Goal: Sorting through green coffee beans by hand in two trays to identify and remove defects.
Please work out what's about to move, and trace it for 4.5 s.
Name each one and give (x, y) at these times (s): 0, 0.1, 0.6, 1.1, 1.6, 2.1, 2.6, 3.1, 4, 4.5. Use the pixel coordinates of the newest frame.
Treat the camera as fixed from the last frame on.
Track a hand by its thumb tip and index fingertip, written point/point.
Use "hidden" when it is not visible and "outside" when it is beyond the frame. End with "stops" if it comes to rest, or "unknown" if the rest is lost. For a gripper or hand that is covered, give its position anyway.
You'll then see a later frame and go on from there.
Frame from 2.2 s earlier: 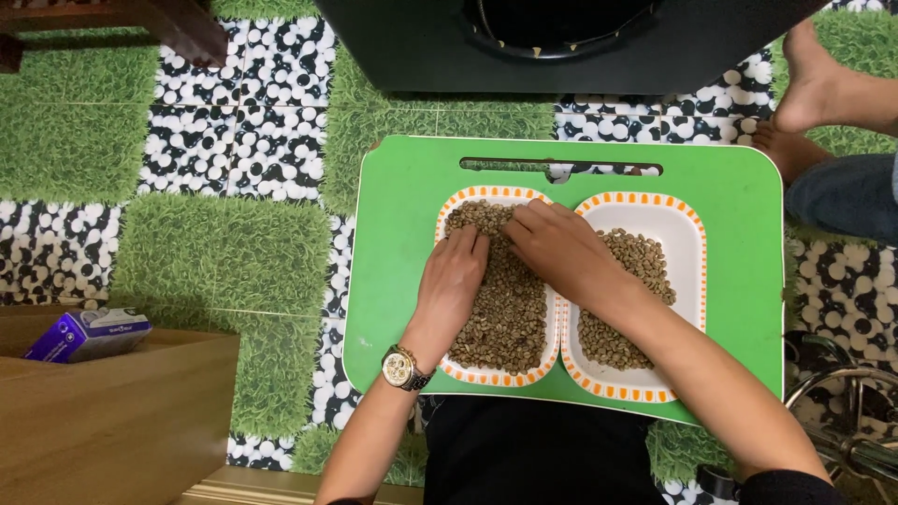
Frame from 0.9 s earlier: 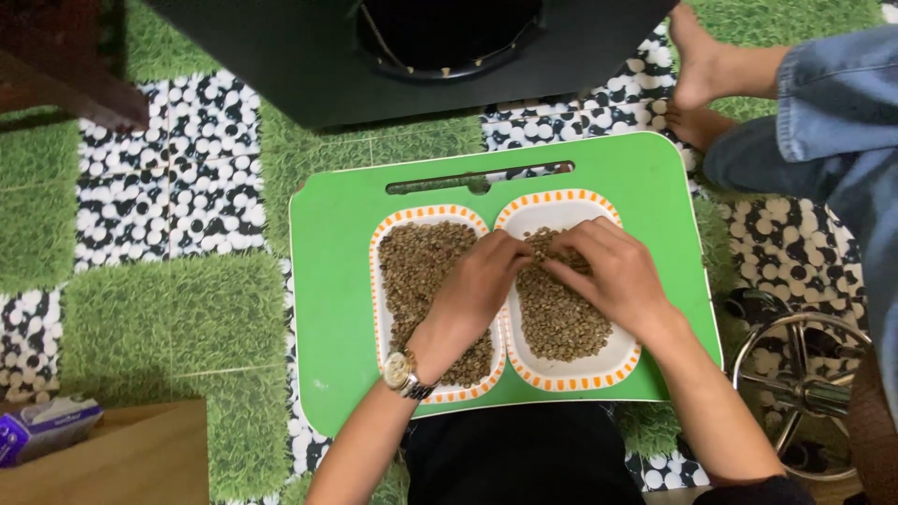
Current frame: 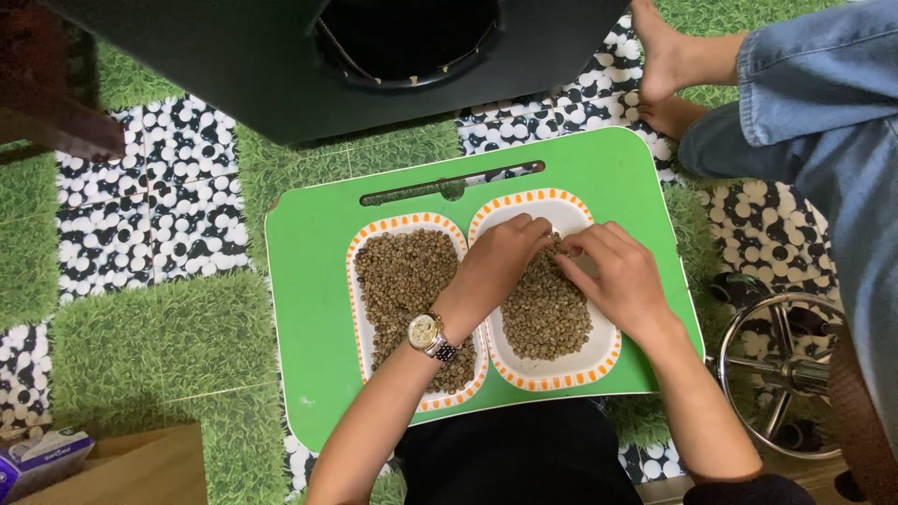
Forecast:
left hand: (551, 239)/(544, 238) (549, 240)/(545, 238) (448, 265)/(453, 253) (373, 316)/(377, 305) (382, 312)/(370, 298) (380, 309)/(368, 296) (376, 314)/(369, 304) (380, 315)/(372, 303) (376, 319)/(368, 306) (418, 329)/(414, 320)
right hand: (562, 257)/(567, 249) (561, 256)/(565, 249) (546, 253)/(546, 244) (533, 252)/(533, 244) (506, 258)/(512, 250) (408, 294)/(401, 280) (404, 284)/(379, 280) (405, 280)/(387, 281) (514, 289)/(512, 284) (568, 282)/(570, 273)

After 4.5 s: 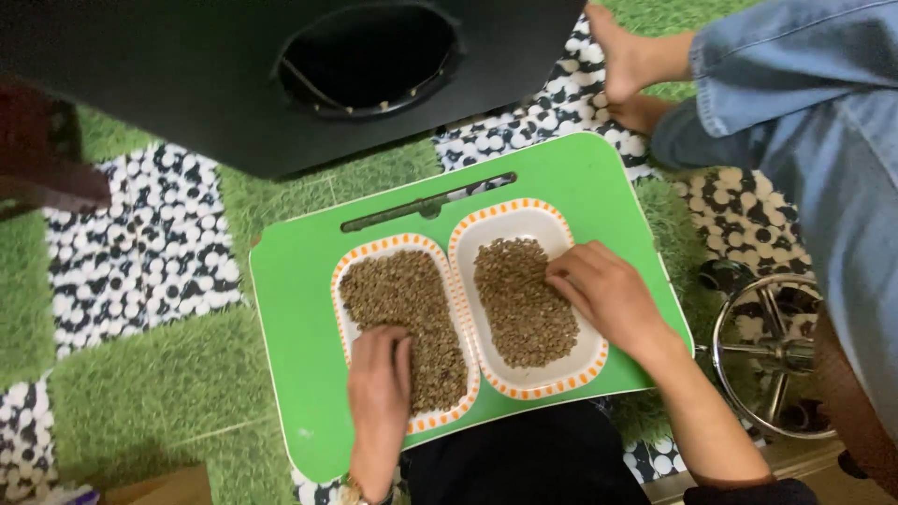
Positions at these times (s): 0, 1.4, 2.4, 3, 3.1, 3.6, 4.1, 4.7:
green coffee bean: hidden hidden (408, 315) (472, 337) (497, 342) hidden hidden hidden
left hand: (410, 344)/(406, 336) (364, 317)/(369, 301) (384, 330)/(407, 314) (456, 343)/(469, 341) (481, 345)/(489, 341) (481, 343)/(486, 335) (343, 326)/(348, 310) (355, 318)/(364, 303)
right hand: (554, 282)/(554, 274) (488, 302)/(490, 287) (451, 334)/(453, 323) (512, 323)/(509, 317) (533, 310)/(534, 304) (545, 302)/(549, 295) (538, 304)/(540, 297) (534, 306)/(538, 300)

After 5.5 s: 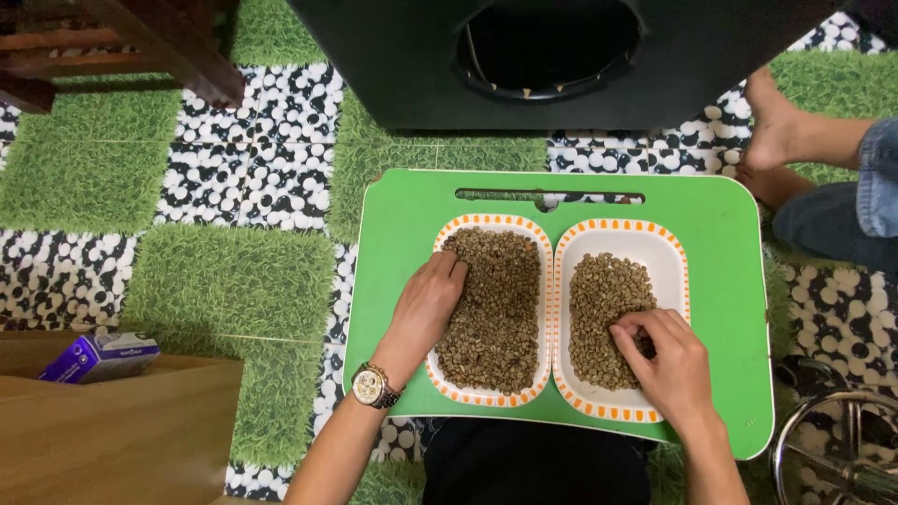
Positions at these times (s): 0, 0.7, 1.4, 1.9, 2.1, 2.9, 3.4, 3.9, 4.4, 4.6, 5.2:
green coffee bean: hidden hidden hidden hidden hidden hidden hidden hidden (488, 337) (511, 323) (537, 314)
left hand: (449, 285)/(457, 280) (492, 350)/(498, 344) (485, 353)/(486, 347) (513, 367)/(514, 355) (514, 365)/(515, 356) (474, 344)/(474, 333) (472, 347)/(477, 334) (471, 350)/(476, 338) (467, 350)/(477, 332) (492, 353)/(493, 344) (489, 323)/(489, 315)
right hand: (618, 331)/(623, 324) (503, 345)/(508, 335) (597, 331)/(604, 324) (525, 357)/(525, 352) (528, 356)/(529, 353) (616, 330)/(620, 320) (501, 363)/(504, 342) (495, 350)/(497, 344) (497, 346)/(494, 338) (518, 335)/(515, 322) (546, 314)/(542, 303)

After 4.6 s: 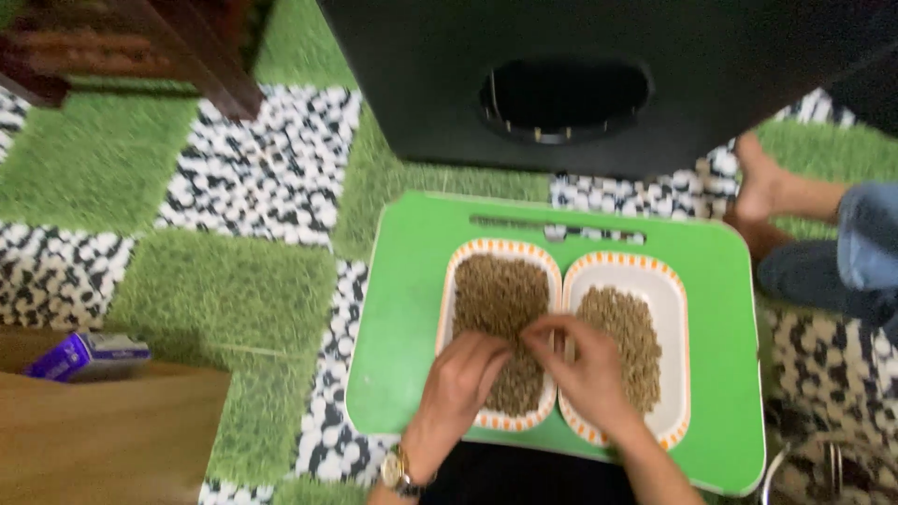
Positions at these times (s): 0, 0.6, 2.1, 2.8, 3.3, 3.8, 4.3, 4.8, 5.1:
green coffee bean: (522, 334) (550, 325) hidden hidden hidden hidden hidden hidden hidden
green coffee bean: hidden hidden hidden hidden (474, 346) (473, 346) (486, 348) (634, 397) hidden
green coffee bean: hidden hidden hidden hidden hidden (491, 285) (561, 304) (646, 336) hidden
left hand: (506, 360)/(507, 351) (505, 330)/(506, 322) (493, 348)/(488, 338) (478, 341)/(485, 340) (470, 346)/(480, 342) (465, 348)/(478, 342) (480, 349)/(492, 346) (625, 400)/(622, 384) (515, 339)/(528, 323)
right hand: (529, 345)/(526, 333) (558, 326)/(555, 314) (548, 354)/(546, 338) (515, 324)/(515, 316) (497, 288)/(502, 276) (494, 288)/(502, 283) (565, 307)/(563, 298) (655, 346)/(657, 328) (594, 336)/(595, 314)

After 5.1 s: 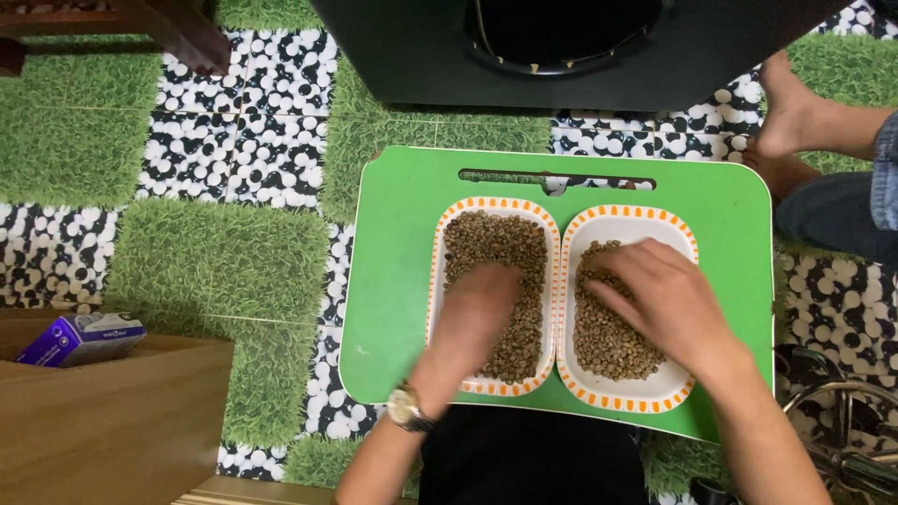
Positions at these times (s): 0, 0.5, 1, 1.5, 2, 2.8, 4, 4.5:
green coffee bean: hidden hidden (453, 267) (527, 282) (606, 314) hidden hidden hidden
left hand: (510, 295)/(523, 277) (462, 258)/(458, 252) (454, 270)/(454, 268) (528, 284)/(515, 284) (605, 316)/(584, 305) (483, 290)/(475, 288) stops
right hand: (593, 289)/(595, 265) (487, 250)/(486, 231) (479, 237)/(485, 234) (609, 259)/(611, 255) (638, 280)/(647, 272) (593, 293)/(600, 270) stops

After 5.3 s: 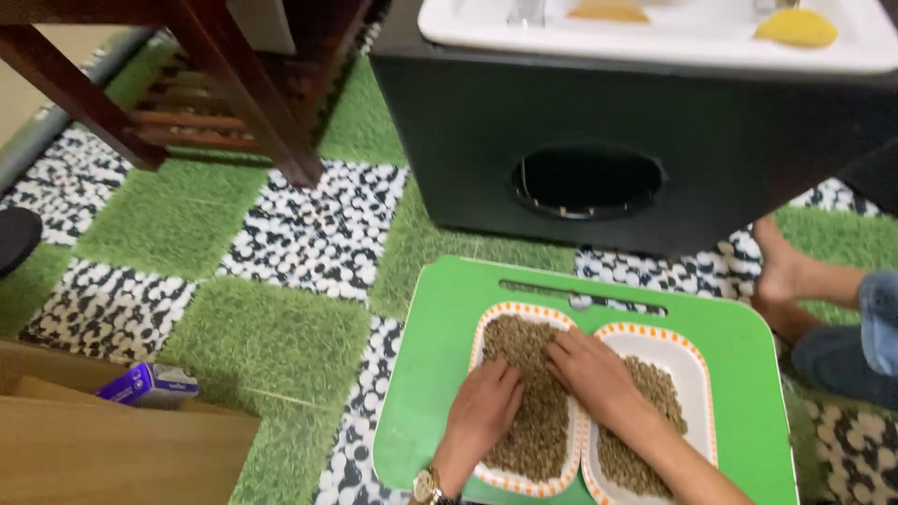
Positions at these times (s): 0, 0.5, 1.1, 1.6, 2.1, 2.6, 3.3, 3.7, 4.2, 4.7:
green coffee bean: hidden hidden hidden hidden hidden hidden (518, 362) (537, 393) (600, 431) (640, 437)
left hand: (520, 386)/(517, 382) (522, 394)/(518, 387) (516, 384)/(515, 381) (499, 371)/(513, 356) (500, 372)/(512, 358) (491, 371)/(507, 357) (498, 381)/(515, 371) (531, 402)/(535, 398) (582, 447)/(600, 434) (607, 459)/(633, 443)
right hand: (549, 365)/(554, 358) (559, 368)/(551, 360) (551, 383)/(547, 374) (644, 418)/(642, 411) (627, 423)/(633, 411) (548, 379)/(550, 363) (544, 383)/(544, 373) (574, 397)/(573, 388) (640, 438)/(640, 430) (663, 442)/(663, 431)

